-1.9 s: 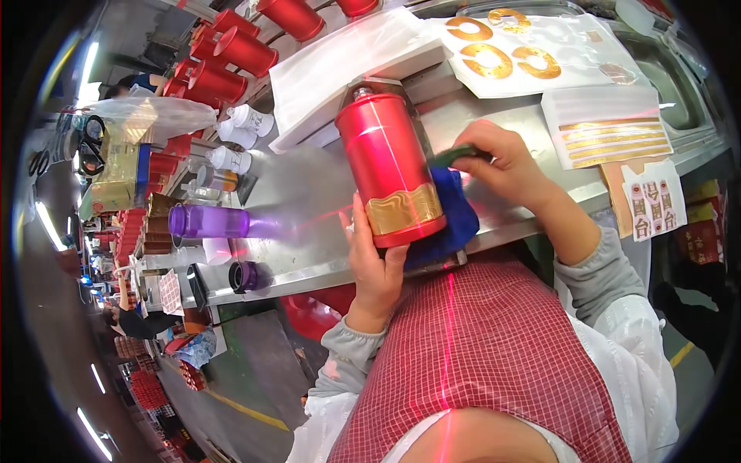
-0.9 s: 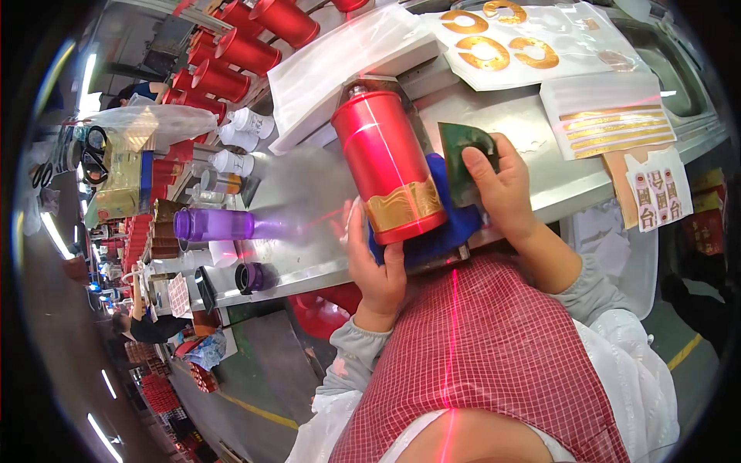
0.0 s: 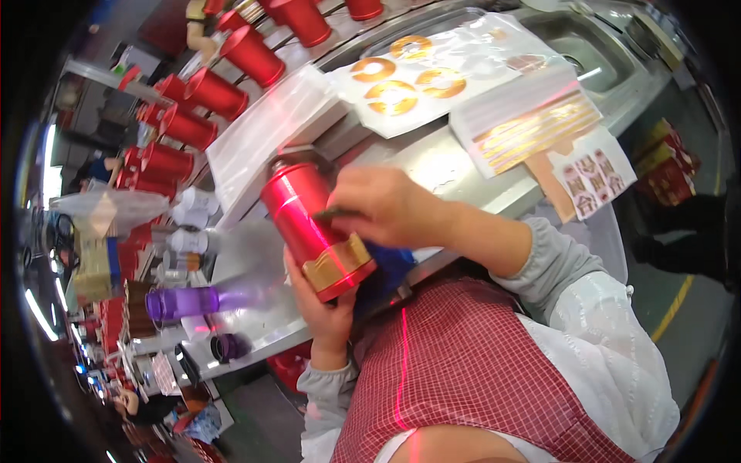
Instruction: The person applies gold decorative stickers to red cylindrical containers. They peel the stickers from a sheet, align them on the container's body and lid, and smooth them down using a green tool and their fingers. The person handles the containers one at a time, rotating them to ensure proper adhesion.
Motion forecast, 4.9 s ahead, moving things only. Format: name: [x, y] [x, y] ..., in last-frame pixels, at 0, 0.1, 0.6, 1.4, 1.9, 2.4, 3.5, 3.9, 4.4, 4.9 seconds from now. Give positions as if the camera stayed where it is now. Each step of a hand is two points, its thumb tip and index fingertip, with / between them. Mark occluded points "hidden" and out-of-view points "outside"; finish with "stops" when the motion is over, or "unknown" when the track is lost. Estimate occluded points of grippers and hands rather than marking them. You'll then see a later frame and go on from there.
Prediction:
red cylindrical bottle with gold band: [316, 229] [310, 227] [317, 239] [316, 250] [317, 251] [319, 241] [307, 231] [320, 224] stops
green scraper card: [336, 214] [339, 259] hidden hidden hidden hidden [390, 193] [356, 179] [317, 165] [327, 170]
square gold character sticker: hidden hidden hidden hidden hidden hidden [347, 211] [345, 206] [316, 223] [309, 217]
left hand: [356, 281]/[286, 250] [353, 281]/[287, 247] [357, 291]/[296, 261] [358, 299]/[293, 277] [360, 301]/[296, 277] [362, 293]/[297, 269] [359, 294]/[293, 251] [365, 282]/[308, 246] [367, 286]/[313, 252] [348, 294]/[299, 249]
right hand: [340, 240]/[331, 225] [360, 271]/[345, 255] [512, 44]/[504, 40] [489, 21]/[491, 15] [487, 15]/[495, 16] [471, 8]/[482, 7] [361, 208]/[364, 200] [358, 200]/[360, 189] [331, 216]/[321, 203] [319, 205]/[306, 196]

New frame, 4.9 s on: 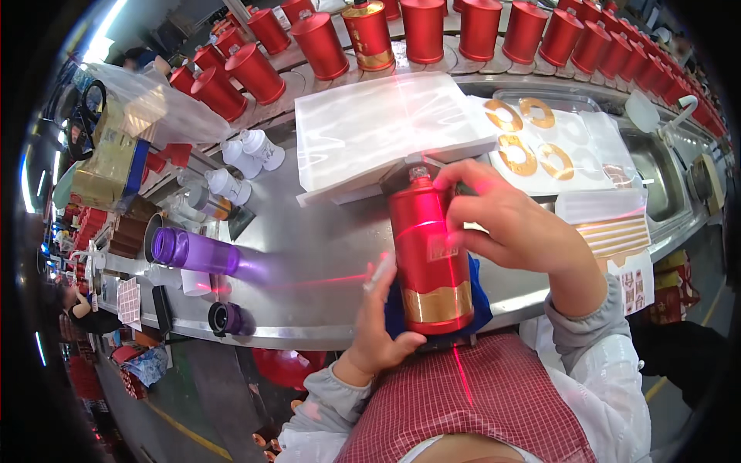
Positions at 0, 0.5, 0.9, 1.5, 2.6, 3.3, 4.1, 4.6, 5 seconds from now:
red cylindrical bottle with gold band: [430, 256] [430, 255] [430, 255] [431, 254] [430, 255] [429, 258] [404, 256] [422, 262] [434, 256]
green scraper card: [483, 211] [478, 216] [475, 219] [477, 228] [470, 228] [437, 181] [452, 203] [462, 218] [440, 274]
square gold character sticker: [443, 247] [433, 238] [433, 238] [431, 240] [430, 239] [431, 235] hidden hidden hidden
left hand: [431, 328]/[391, 264] [420, 230]/[386, 194] [417, 228]/[387, 191] [411, 235]/[384, 194] [423, 240]/[386, 195] [380, 234]/[377, 198] [361, 240]/[350, 195] [389, 270]/[369, 199] [380, 266]/[365, 211]
right hand: [458, 240]/[452, 225] [449, 219]/[458, 211] [444, 229]/[461, 219] [446, 239]/[463, 223] [439, 242]/[461, 221] [434, 206]/[436, 189] [392, 221]/[393, 206] [461, 245]/[465, 223] [444, 275]/[435, 268]

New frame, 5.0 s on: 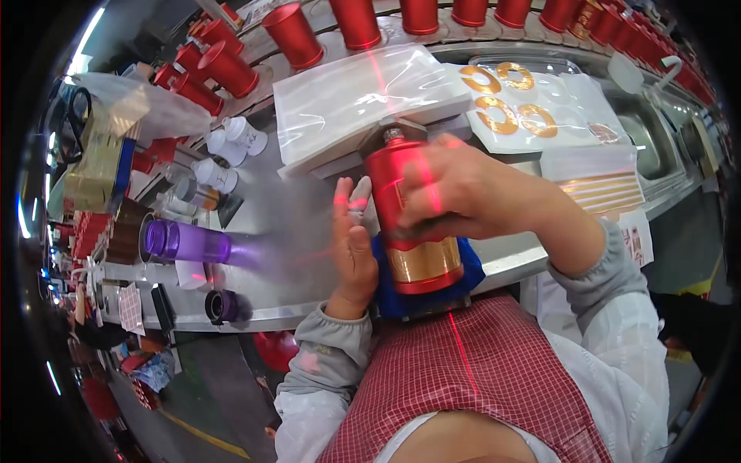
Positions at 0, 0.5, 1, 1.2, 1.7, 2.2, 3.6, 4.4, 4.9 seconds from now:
red cylindrical bottle with gold band: [415, 216] [418, 217] [435, 216] [429, 215] [421, 213] [413, 210] [413, 204] [402, 216] [404, 222]
green scraper card: [419, 230] [492, 191] [558, 203] [575, 206] [606, 214] [599, 205] hidden hidden [501, 233]
square gold character sticker: hidden [417, 191] [418, 190] [412, 188] [401, 187] [392, 186] [398, 178] [366, 200] hidden
thin gold strip sticker: [602, 209] [602, 209] [602, 209] [602, 209] [603, 212] [599, 210] [509, 272] [450, 297] [445, 297]
left hand: [360, 229]/[343, 179] [417, 202]/[420, 163] [421, 303]/[409, 227] [413, 306]/[387, 234] [414, 301]/[382, 238] [427, 294]/[375, 238] [426, 266]/[399, 225] [419, 286]/[371, 235] [421, 283]/[413, 276]
right hand: [424, 232]/[413, 224] [494, 193]/[492, 181] [594, 210]/[587, 196] [611, 198]/[601, 183] [594, 231]/[593, 222] [586, 221]/[585, 212] [516, 259]/[525, 255] [485, 278]/[490, 271] [484, 279]/[490, 273]

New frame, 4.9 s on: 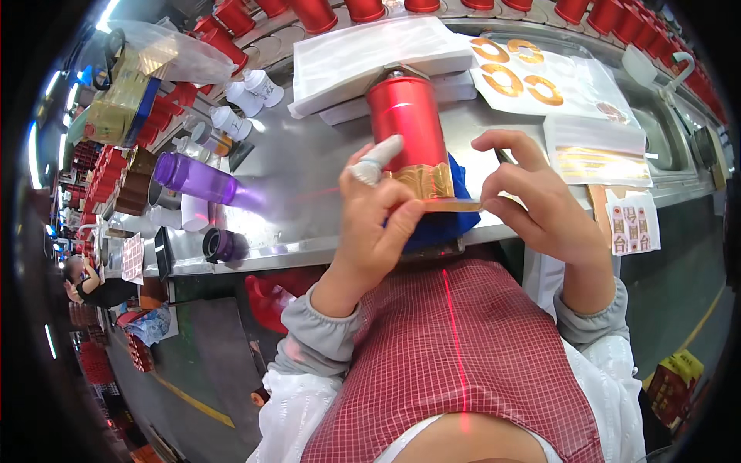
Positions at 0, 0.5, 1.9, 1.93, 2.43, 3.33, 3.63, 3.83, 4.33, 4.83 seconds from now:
green scraper card: [504, 157] [486, 166] [507, 188] [508, 188] [515, 188] [528, 188] [528, 184] [529, 184] [525, 186] [520, 182]
thin gold strip sticker: [446, 206] [438, 206] [455, 205] [455, 205] [464, 203] [462, 200] [463, 201] [461, 200] [456, 201] [452, 201]
left hand: [423, 204]/[416, 199] [408, 199]/[385, 175] [424, 230]/[431, 229] [425, 230]/[433, 229] [414, 234]/[425, 233] [417, 230]/[429, 230] [419, 232]/[435, 233] [418, 237]/[435, 231] [418, 235]/[431, 234] [411, 236]/[421, 236]
right hand: [487, 205]/[494, 198] [477, 204]/[483, 201] [486, 211]/[497, 203] [487, 211]/[498, 203] [511, 209]/[521, 204] [509, 203]/[519, 199] [508, 197]/[513, 197] [510, 197]/[516, 198] [507, 197]/[513, 200] [501, 194]/[504, 196]

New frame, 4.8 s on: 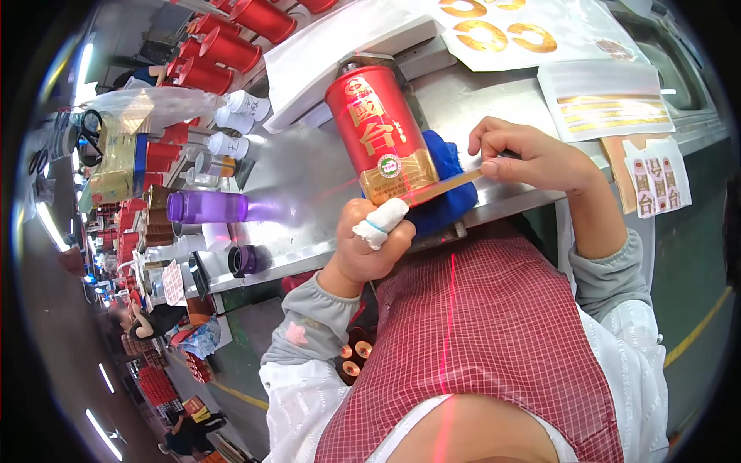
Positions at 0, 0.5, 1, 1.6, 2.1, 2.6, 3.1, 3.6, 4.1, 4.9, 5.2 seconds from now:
green scraper card: [508, 154] [508, 156] [505, 159] [496, 158] [493, 159] [488, 162] [480, 160] [483, 164] [482, 161] hidden hidden
square gold character sticker: hidden hidden hidden hidden hidden [396, 104] [378, 107] [355, 118] [355, 120] [346, 126] [345, 126]
thin gold strip sticker: [435, 189] [434, 189] [429, 190] [424, 194] [425, 193] [420, 196] [418, 195] [417, 196] [431, 193] [425, 196] [416, 200]
left hand: [402, 230]/[409, 231] [403, 231]/[412, 228] [402, 234]/[412, 229] [402, 235]/[408, 232] [404, 234]/[415, 229] [403, 236]/[408, 232] [402, 231]/[409, 233] [402, 232]/[410, 229] [410, 219]/[415, 208] [417, 193]/[355, 147] [409, 194]/[360, 148]
right hand: [486, 173]/[494, 172] [484, 173]/[493, 174] [482, 176]/[492, 177] [471, 178]/[477, 176] [468, 177]/[475, 176] [465, 181]/[470, 178] [457, 182]/[470, 180] [455, 184]/[470, 183] [464, 177]/[444, 144] [449, 211]/[432, 151] [448, 211]/[432, 151]

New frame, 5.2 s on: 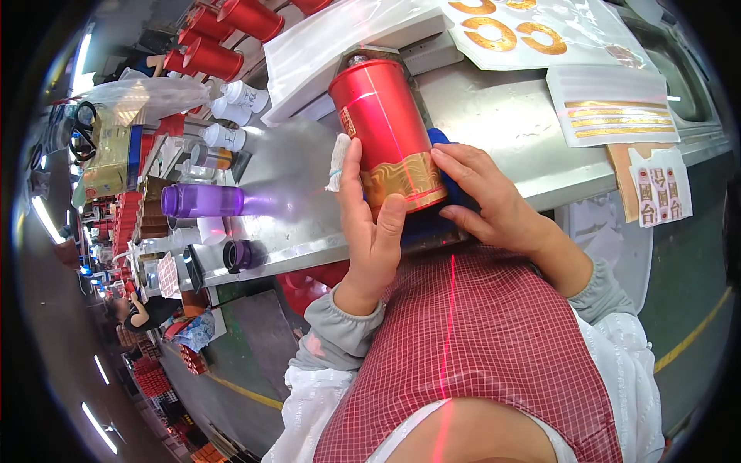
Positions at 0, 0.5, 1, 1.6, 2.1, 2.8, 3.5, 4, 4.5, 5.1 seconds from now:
left hand: [412, 196]/[361, 145] [378, 210]/[353, 169] [419, 241]/[386, 207] [407, 203]/[359, 168] [414, 203]/[359, 165] [421, 216]/[381, 178] [402, 211]/[385, 178] [397, 221]/[382, 189] [400, 237]/[363, 210] [434, 227]/[440, 217]

